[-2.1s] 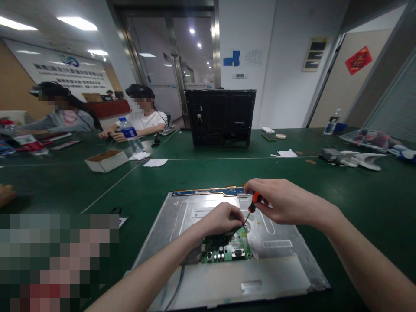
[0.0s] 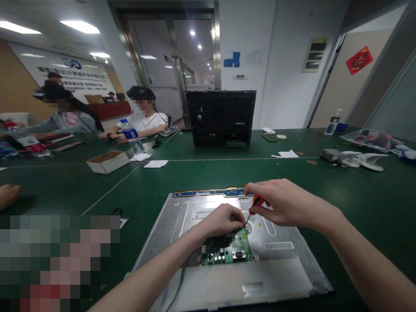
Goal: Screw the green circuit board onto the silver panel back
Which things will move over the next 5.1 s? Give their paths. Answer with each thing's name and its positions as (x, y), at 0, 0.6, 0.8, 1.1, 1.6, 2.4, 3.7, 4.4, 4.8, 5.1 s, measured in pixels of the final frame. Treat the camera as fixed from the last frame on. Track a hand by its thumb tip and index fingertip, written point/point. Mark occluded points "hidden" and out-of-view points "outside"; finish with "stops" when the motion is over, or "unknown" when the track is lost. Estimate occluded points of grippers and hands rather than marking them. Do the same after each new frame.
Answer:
right hand: (256, 209)/(247, 200) (255, 208)/(250, 200) (257, 208)/(248, 200) (251, 208)/(253, 203) (250, 206)/(252, 204) (250, 210)/(249, 202) (245, 206)/(249, 199) (250, 203)/(253, 200) (249, 210)/(249, 198) (252, 204)/(250, 197)

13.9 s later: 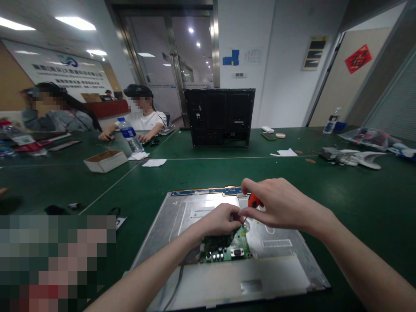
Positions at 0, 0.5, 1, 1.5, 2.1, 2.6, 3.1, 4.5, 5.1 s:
right hand: (245, 209)/(249, 200) (248, 204)/(249, 198) (251, 208)/(249, 199) (246, 210)/(246, 197) (246, 203)/(249, 193) (246, 202)/(247, 192) (245, 204)/(248, 193) (250, 204)/(247, 194) (251, 202)/(248, 195)

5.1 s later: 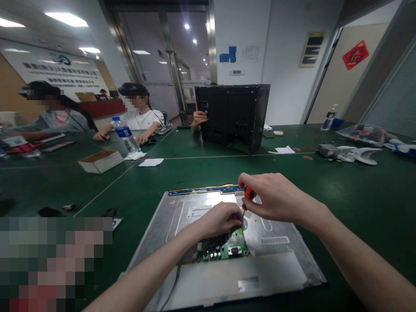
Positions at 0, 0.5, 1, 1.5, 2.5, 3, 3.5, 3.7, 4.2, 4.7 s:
red and black screwdriver: (247, 199) (247, 199) (249, 196) (254, 193) (256, 192) (256, 192) (258, 192) (267, 196) (258, 223) (255, 225)
left hand: (239, 224)/(242, 225) (237, 224)/(240, 227) (237, 224)/(242, 225) (201, 203)/(204, 205) (241, 251)/(241, 252) (245, 258)/(244, 255) (241, 254)/(241, 254) (239, 256)/(241, 255) (239, 256)/(239, 258) (238, 255)/(238, 259)
right hand: (247, 200)/(244, 193) (242, 201)/(243, 193) (247, 196)/(247, 189) (251, 192)/(250, 185) (253, 193)/(253, 185) (252, 194)/(253, 185) (254, 194)/(255, 184) (264, 197)/(261, 188) (264, 227)/(260, 228) (262, 230)/(256, 231)

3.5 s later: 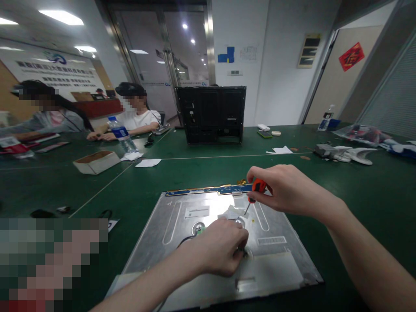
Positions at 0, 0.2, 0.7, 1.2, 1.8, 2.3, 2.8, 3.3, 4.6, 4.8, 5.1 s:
red and black screwdriver: (255, 192) (264, 196) (255, 223) (252, 226) (253, 227) stops
right hand: (251, 194)/(252, 185) (260, 198)/(258, 189) (261, 228)/(257, 229) (258, 230)/(252, 232) (259, 232)/(253, 232) (259, 231)/(255, 232) (261, 234)/(258, 235) stops

